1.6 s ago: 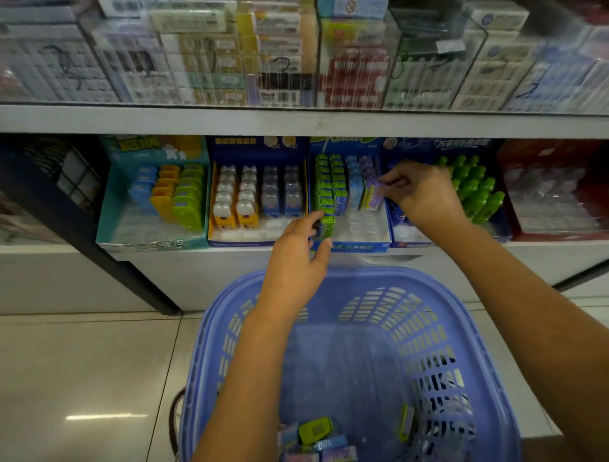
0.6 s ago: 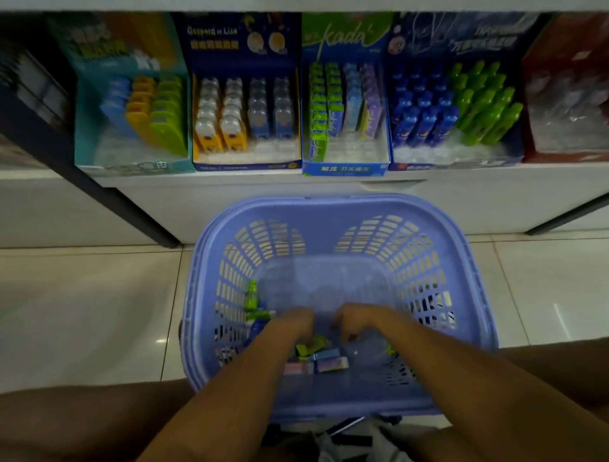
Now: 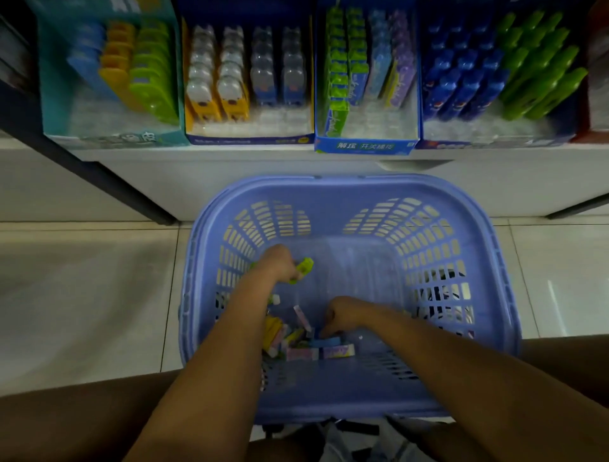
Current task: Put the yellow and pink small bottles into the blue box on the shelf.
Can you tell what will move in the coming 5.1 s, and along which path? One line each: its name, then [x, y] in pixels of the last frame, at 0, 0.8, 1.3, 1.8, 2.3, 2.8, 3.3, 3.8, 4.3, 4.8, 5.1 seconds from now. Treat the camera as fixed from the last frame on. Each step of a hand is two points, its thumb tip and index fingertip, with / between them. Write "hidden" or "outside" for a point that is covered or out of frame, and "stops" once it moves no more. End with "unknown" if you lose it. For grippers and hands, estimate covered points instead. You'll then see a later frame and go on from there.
lime green flat case: [302, 269] [287, 218] [238, 154] [184, 136] [218, 127] [235, 122] [196, 129] [153, 67] [146, 111] [151, 113] [151, 113]
small blue bottle with clear cap: hidden [323, 236] [294, 157] [296, 90] [295, 93] stops
left hand: [299, 276]/[289, 277] [310, 218]/[301, 225] [280, 154]/[280, 157] [188, 96]/[223, 128] [224, 120]/[233, 118] [246, 125]/[251, 115] [223, 134]/[213, 92] [123, 131]/[117, 101] [138, 137]/[139, 118] [213, 173]/[219, 190] [280, 262]/[276, 264]
right hand: [321, 334]/[329, 327] [329, 246]/[329, 241] [299, 135]/[290, 112] [295, 88]/[289, 69] [291, 80]/[289, 65] [297, 86]/[303, 76] [206, 101]/[205, 123] [163, 69]/[152, 22] [149, 109]/[152, 91] [236, 183]/[233, 171] [392, 317]/[388, 305]

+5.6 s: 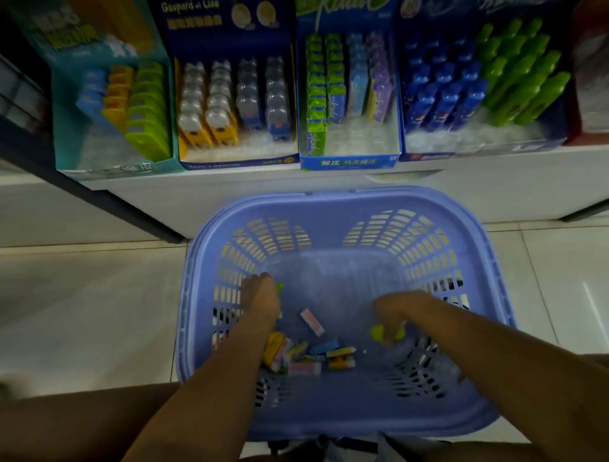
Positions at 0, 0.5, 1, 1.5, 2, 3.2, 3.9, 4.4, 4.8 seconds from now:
lime green flat case: [387, 332] [344, 238] [192, 123] [60, 76] [76, 98] [70, 84] stops
small green soda-shaped bottle: [279, 287] [289, 245] [154, 147] [70, 176] [68, 179] [315, 118] [433, 75] [499, 97] [489, 106]
left hand: [266, 285]/[263, 282] [299, 244]/[301, 249] [194, 134]/[183, 149] [84, 162]/[90, 158] [85, 166]/[83, 157] [312, 147]/[310, 113] [365, 177]/[352, 135] [386, 184]/[378, 135] [390, 184]/[387, 145]
right hand: [379, 330]/[378, 317] [342, 233]/[332, 231] [215, 134]/[206, 101] [47, 56]/[48, 27] [59, 57]/[65, 50] [332, 99]/[333, 85] [448, 48]/[451, 32] [505, 79]/[511, 67] [493, 91]/[499, 77]

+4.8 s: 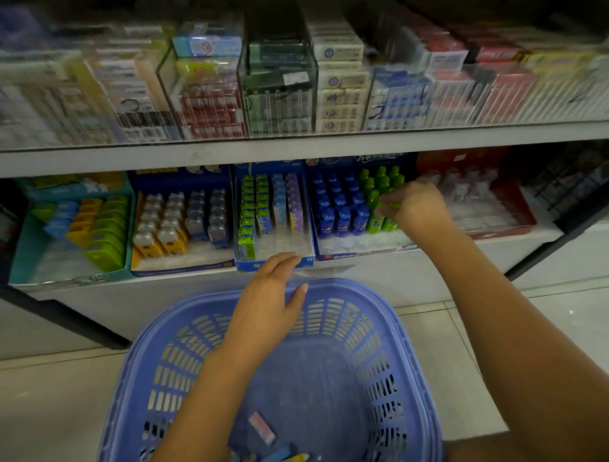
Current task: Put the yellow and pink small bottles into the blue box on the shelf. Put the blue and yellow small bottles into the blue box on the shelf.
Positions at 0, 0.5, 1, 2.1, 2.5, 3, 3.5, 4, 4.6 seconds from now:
pink and blue eraser pack: [262, 428] [262, 428] hidden [295, 217] [281, 219] stops
pink and blue eraser pack: outside outside outside [231, 266] [240, 257] [256, 257] [263, 254] [280, 226] [281, 227]
left hand: [305, 280]/[301, 250] [224, 400]/[233, 380] outside/[253, 454] [246, 266]/[241, 259] [245, 261]/[247, 257] [254, 261]/[258, 256] [270, 254]/[256, 253] [289, 280]/[279, 245] [248, 329]/[250, 332]
right hand: [376, 209]/[381, 199] [276, 400]/[278, 383] [265, 413]/[265, 415] [290, 221]/[303, 200] [280, 209]/[280, 197] [278, 219]/[275, 204] [258, 234]/[263, 239] [282, 225]/[282, 215] [262, 317]/[268, 305]

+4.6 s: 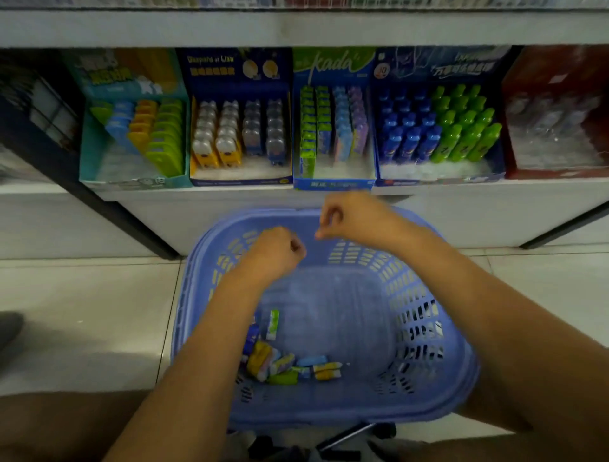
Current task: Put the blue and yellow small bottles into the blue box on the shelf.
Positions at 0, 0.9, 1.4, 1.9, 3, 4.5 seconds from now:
light blue flat case: [311, 360] [339, 275] [321, 145] [116, 116] [108, 143] [121, 148]
purple and yellow eraser pack: [282, 364] [292, 357] [271, 175] [74, 164] [94, 176] [360, 148]
left hand: [298, 249]/[298, 252] [295, 356]/[283, 352] [268, 181]/[266, 182] [80, 173]/[88, 174] [85, 178]/[87, 170] [304, 182]/[308, 198]
right hand: [316, 237]/[323, 226] [339, 267]/[337, 277] [335, 129]/[320, 139] [122, 118]/[108, 93] [96, 131]/[88, 112] [344, 170]/[352, 162]

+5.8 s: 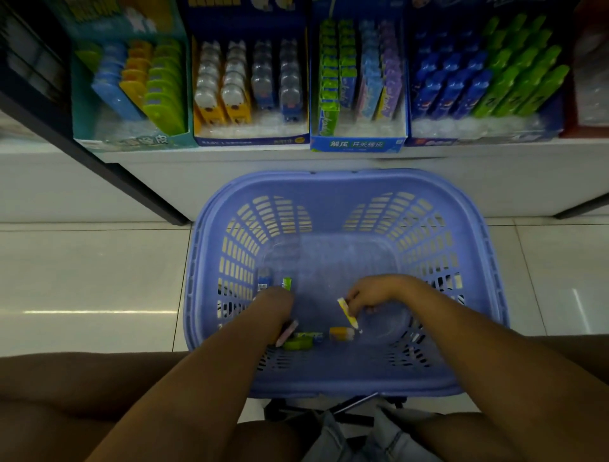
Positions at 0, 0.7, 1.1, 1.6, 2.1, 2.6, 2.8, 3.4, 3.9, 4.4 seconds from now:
purple and yellow eraser pack: [347, 312] [376, 218] [346, 106] [387, 93] [386, 107] stops
orange-yellow flat case: hidden [319, 260] [288, 172] [278, 142] [314, 149] [277, 126] [218, 112] [131, 104] [135, 109] [135, 109]
left hand: [286, 311]/[279, 310] [316, 255]/[318, 254] [288, 163]/[292, 154] [276, 98]/[298, 119] [300, 119]/[334, 131] [304, 112]/[293, 114] [245, 91]/[241, 109] [116, 144]/[110, 124] [121, 139]/[113, 122] [162, 137]/[179, 163]
right hand: [351, 314]/[356, 317] [376, 211]/[358, 213] [346, 89]/[343, 119] [396, 80]/[399, 70] [388, 107]/[391, 92] [282, 162]/[273, 93] [222, 144]/[207, 88] [134, 102]/[125, 86] [129, 87]/[138, 83] [182, 141]/[195, 143]

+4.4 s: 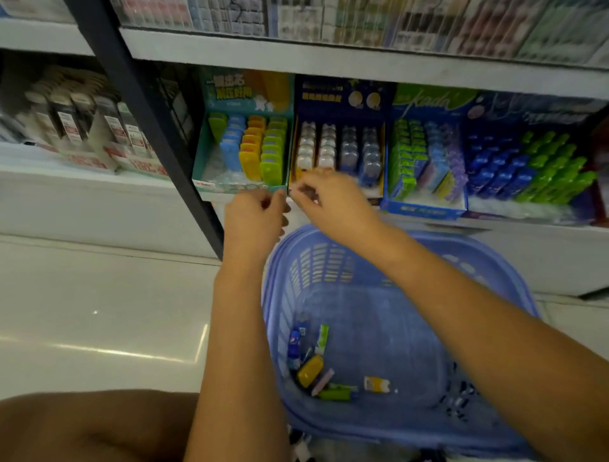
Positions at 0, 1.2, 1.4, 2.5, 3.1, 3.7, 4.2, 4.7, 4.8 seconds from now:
small yellow bottle with clear cap: [377, 385] [391, 340] [400, 289] [307, 172] [307, 175] stops
green and blue eraser pack: [323, 338] [345, 317] [358, 283] [264, 184] [338, 189] [409, 170] [402, 180] [398, 184] [396, 184]
left hand: [277, 188]/[285, 209] [354, 301]/[358, 305] [376, 270]/[377, 276] [250, 156]/[284, 169] [340, 157]/[353, 194] [421, 208]/[414, 168] [414, 203]/[410, 168] [408, 207]/[408, 172] [409, 204]/[408, 174]
right hand: [292, 193]/[296, 195] [382, 339]/[388, 348] [394, 293]/[384, 290] [307, 175]/[308, 163] [342, 184]/[339, 161] [428, 163]/[426, 151] [423, 164]/[419, 154] [420, 171]/[416, 160] [421, 173]/[418, 162]

